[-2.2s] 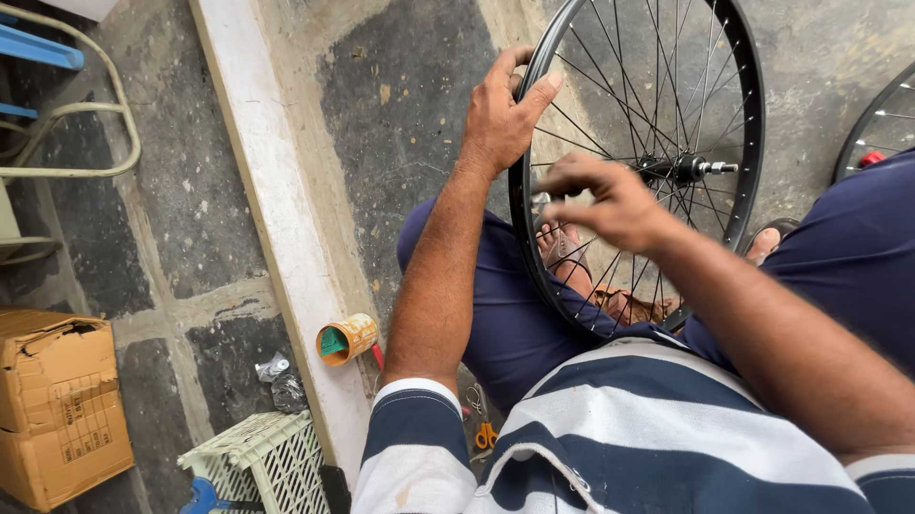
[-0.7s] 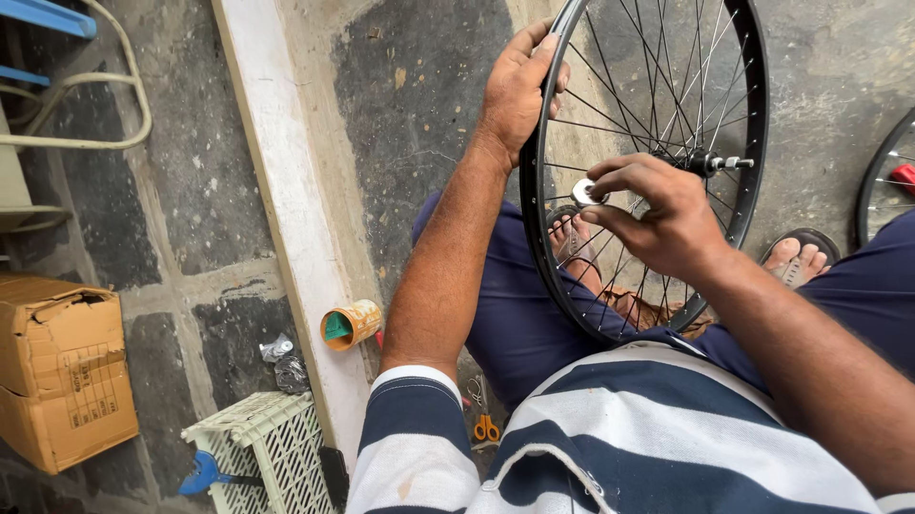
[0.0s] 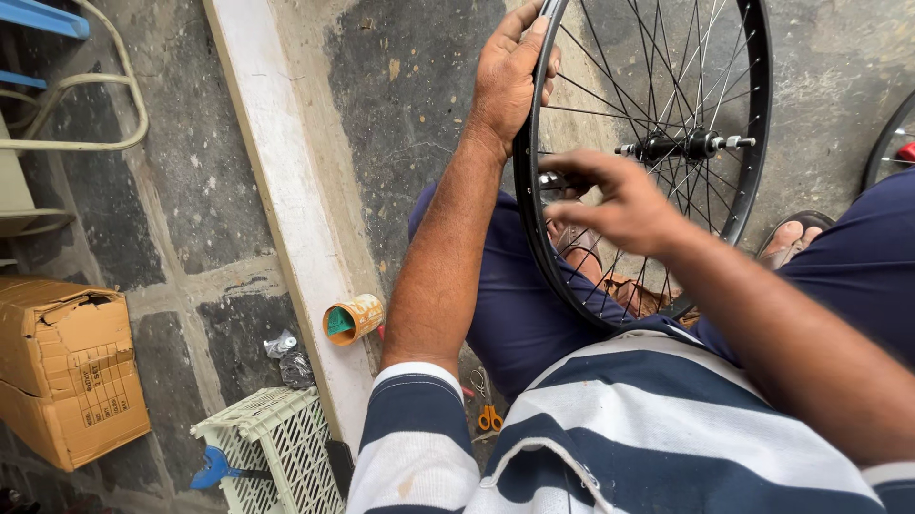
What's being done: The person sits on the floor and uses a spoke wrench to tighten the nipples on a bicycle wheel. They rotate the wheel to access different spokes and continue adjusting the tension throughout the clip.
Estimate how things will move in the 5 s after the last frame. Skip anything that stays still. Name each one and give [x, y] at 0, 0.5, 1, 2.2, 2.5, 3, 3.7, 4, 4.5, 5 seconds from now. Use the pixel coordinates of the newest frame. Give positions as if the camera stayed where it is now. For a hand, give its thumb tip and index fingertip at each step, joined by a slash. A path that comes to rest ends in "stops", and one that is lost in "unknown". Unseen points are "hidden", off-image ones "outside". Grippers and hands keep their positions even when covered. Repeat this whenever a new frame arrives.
black spoked bicycle wheel: [648, 140] [651, 134] [654, 135] [649, 133] [684, 101] [674, 119] [670, 120] [672, 118] [668, 117] [664, 114]
round silver spoke wrench: [552, 181] [550, 188] [552, 190] [549, 186] [559, 211] [565, 170] [555, 177] [558, 183] [554, 184] [547, 183]
left hand: [541, 21]/[553, 2] [543, 25]/[552, 6] [545, 21]/[555, 4] [567, 59]/outside [574, 54]/outside [573, 45]/[563, 6] [574, 49]/[560, 11] [576, 51]/[561, 12] [572, 43]/[559, 11] [570, 45]/[554, 14]
right hand: [550, 214]/[543, 179] [554, 206]/[553, 185] [550, 206]/[546, 177] [545, 199]/[545, 184] [557, 215]/[557, 203] [561, 192]/[570, 172] [552, 206]/[546, 167] [555, 201]/[558, 168] [546, 202]/[542, 174] [552, 197]/[556, 179]

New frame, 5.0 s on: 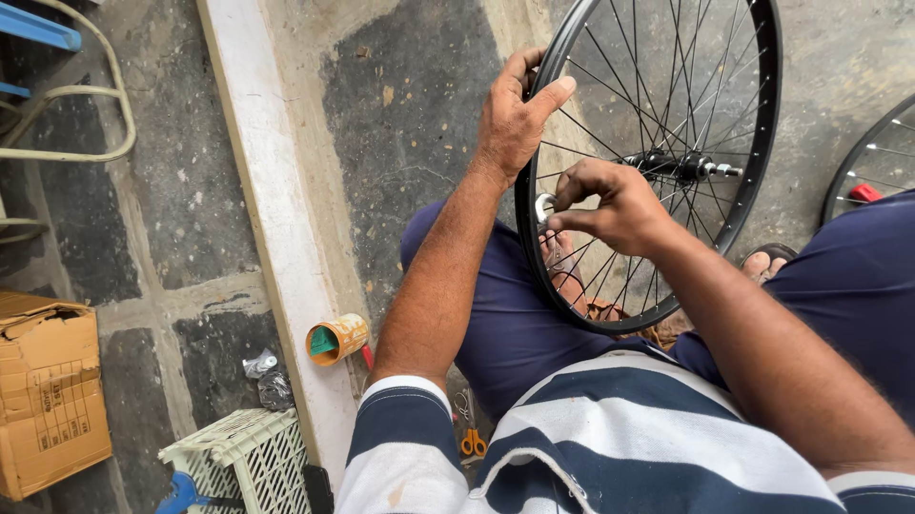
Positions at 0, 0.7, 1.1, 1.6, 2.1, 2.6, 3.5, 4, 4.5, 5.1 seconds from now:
black spoked bicycle wheel: [655, 151] [661, 163] [660, 165] [660, 166] [657, 169] [654, 168] [658, 169] [654, 174] [652, 164] [651, 166]
round silver spoke wrench: [546, 210] [556, 254] [578, 221] [554, 229] [554, 237] [554, 237] [554, 234] [554, 253] [550, 209] [550, 215]
left hand: [570, 86]/[555, 59] [577, 91]/[566, 57] [584, 79]/[574, 69] [579, 83]/[570, 70] [578, 83]/[570, 70] [579, 82]/[568, 73] [583, 79]/[572, 73] [586, 88]/[583, 29] [574, 84]/[568, 48] [575, 91]/[564, 53]
right hand: [551, 224]/[555, 207] [564, 280]/[557, 265] [576, 245]/[576, 227] [567, 237]/[559, 223] [557, 246]/[553, 218] [555, 258]/[550, 228] [564, 247]/[547, 218] [555, 253]/[549, 240] [554, 218]/[557, 202] [562, 233]/[561, 214]

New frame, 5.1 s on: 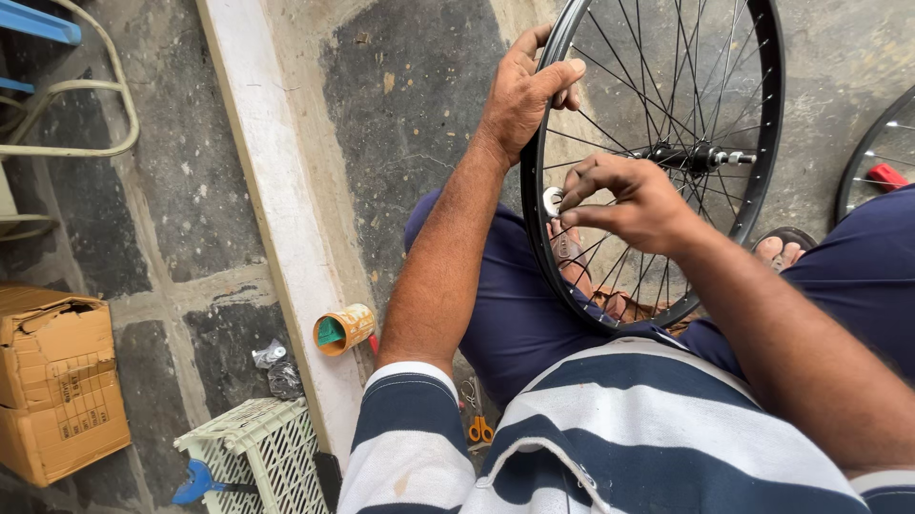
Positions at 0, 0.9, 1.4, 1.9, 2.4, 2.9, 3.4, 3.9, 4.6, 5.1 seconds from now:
round silver spoke wrench: [553, 201] [561, 206] [556, 209] [553, 201] [554, 205] [581, 189] [555, 209] stops
left hand: [578, 69]/[566, 29] [583, 68]/[574, 26] [580, 70]/[574, 32] [581, 68]/[571, 26] [587, 63]/outside [575, 88]/[570, 43] [574, 80]/[576, 57] [574, 75]/[573, 47] stops
right hand: [566, 219]/[565, 199] [557, 215]/[564, 188] [557, 220]/[551, 193] [560, 219]/[549, 184] [550, 232]/[562, 214] [576, 214]/[585, 196] [568, 213]/[563, 199] [558, 222]/[561, 205] [563, 219]/[558, 204] [546, 225]/[543, 192]

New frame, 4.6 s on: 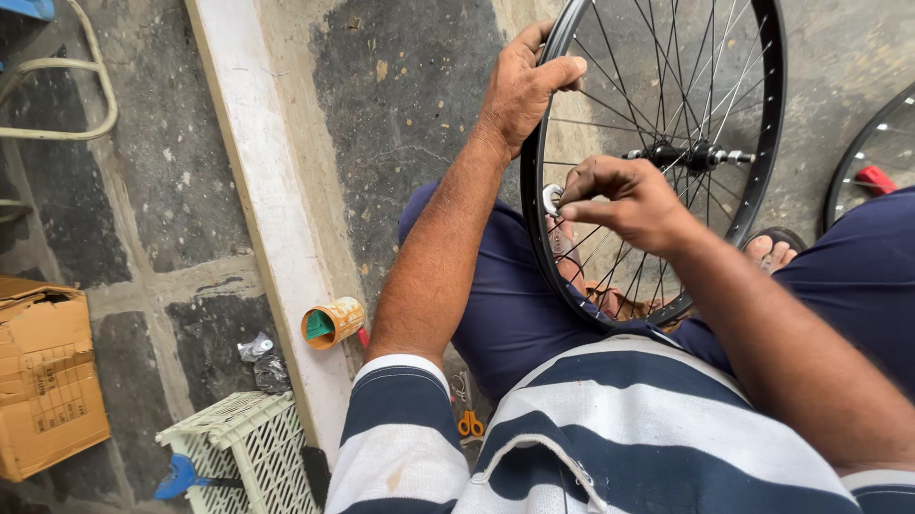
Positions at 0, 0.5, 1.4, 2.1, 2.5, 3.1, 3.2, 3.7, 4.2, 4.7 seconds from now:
black spoked bicycle wheel: [659, 144] [661, 144] [661, 142] [656, 139] [656, 145] [672, 133] [674, 133] [673, 137] stops
round silver spoke wrench: [553, 200] [557, 201] [553, 205] [583, 171] [544, 178] [566, 174] [563, 177] [565, 182] [564, 187] [561, 179]
left hand: [580, 65]/[573, 28] [584, 64]/[579, 29] [583, 63]/[574, 23] [587, 68]/[574, 6] [567, 67]/[551, 6] [597, 63]/outside stops
right hand: [567, 211]/[562, 195] [549, 217]/[546, 183] [552, 220]/[543, 186] [589, 202]/[592, 175] [553, 191]/[548, 172] [560, 203]/[560, 170] [567, 196]/[573, 175] [550, 192]/[564, 168] [561, 205]/[566, 174] [558, 198]/[548, 163]

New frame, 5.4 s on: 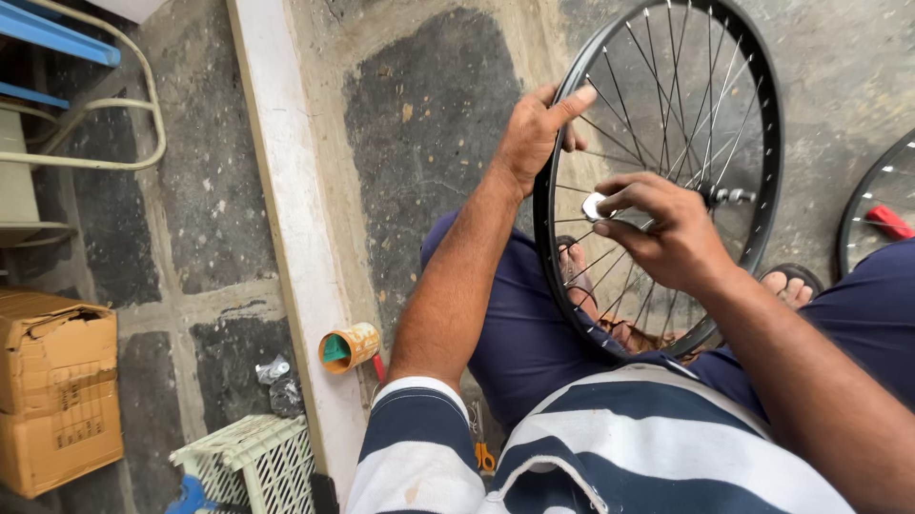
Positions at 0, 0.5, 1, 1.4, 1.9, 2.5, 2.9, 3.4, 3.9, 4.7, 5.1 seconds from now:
round silver spoke wrench: [595, 206] [567, 216] [567, 223] [566, 222] [568, 227] [564, 225] [568, 222] [585, 244] [598, 211] [567, 223] [573, 227]
left hand: [589, 95]/[589, 98] [590, 94]/[589, 93] [590, 94]/[587, 99] [591, 94]/[587, 101] [590, 89]/[585, 96] [588, 96]/[582, 101] [593, 93]/[589, 95] [591, 123]/[597, 63] [587, 118]/[589, 101] [591, 113]/[588, 79] [596, 114]/[592, 84]
right hand: [594, 232]/[598, 210] [578, 222]/[571, 217] [570, 239]/[574, 219] [567, 235]/[574, 217] [562, 238]/[563, 216] [570, 240]/[580, 222] [567, 241]/[563, 213] [588, 249]/[583, 232] [587, 230]/[597, 214] [570, 240]/[585, 221] [567, 243]/[571, 217]

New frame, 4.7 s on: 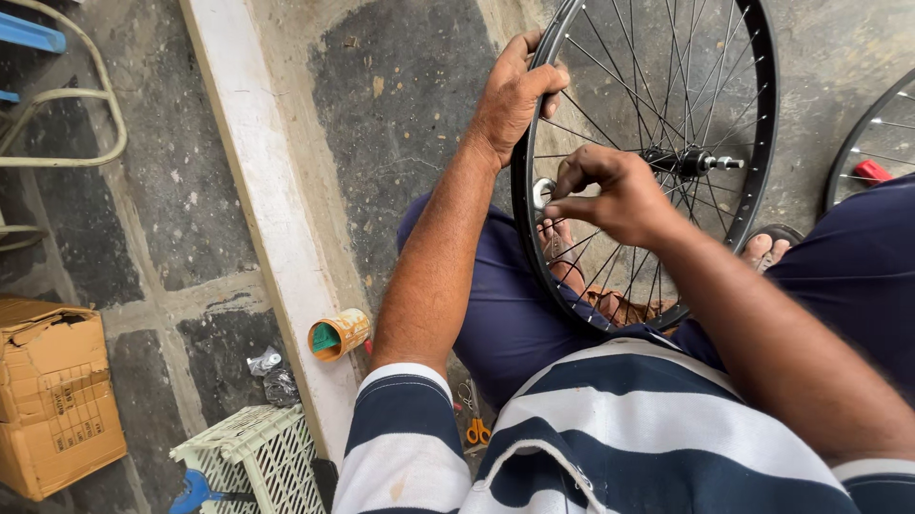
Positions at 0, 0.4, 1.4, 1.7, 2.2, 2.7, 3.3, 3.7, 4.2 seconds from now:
black spoked bicycle wheel: [649, 147] [651, 152] [651, 151] [648, 178] [640, 188] [640, 169] [647, 155] [654, 153] [657, 156]
round silver spoke wrench: [543, 194] [549, 198] [544, 201] [549, 217] [545, 198] [548, 190] [578, 193] [571, 215] [552, 227]
left hand: [560, 75]/[556, 37] [566, 76]/[561, 43] [565, 74]/[559, 37] [568, 97]/[562, 66] [565, 84]/[560, 56] [563, 67]/[556, 36] [563, 70]/[563, 45] [566, 68]/[564, 42] [570, 69]/[571, 40]
right hand: [547, 212]/[561, 191] [544, 215]/[547, 188] [549, 211]/[549, 189] [546, 229]/[546, 198] [545, 214]/[552, 196] [544, 201]/[548, 178] [576, 220]/[591, 202] [567, 239]/[577, 225] [553, 244]/[545, 213]

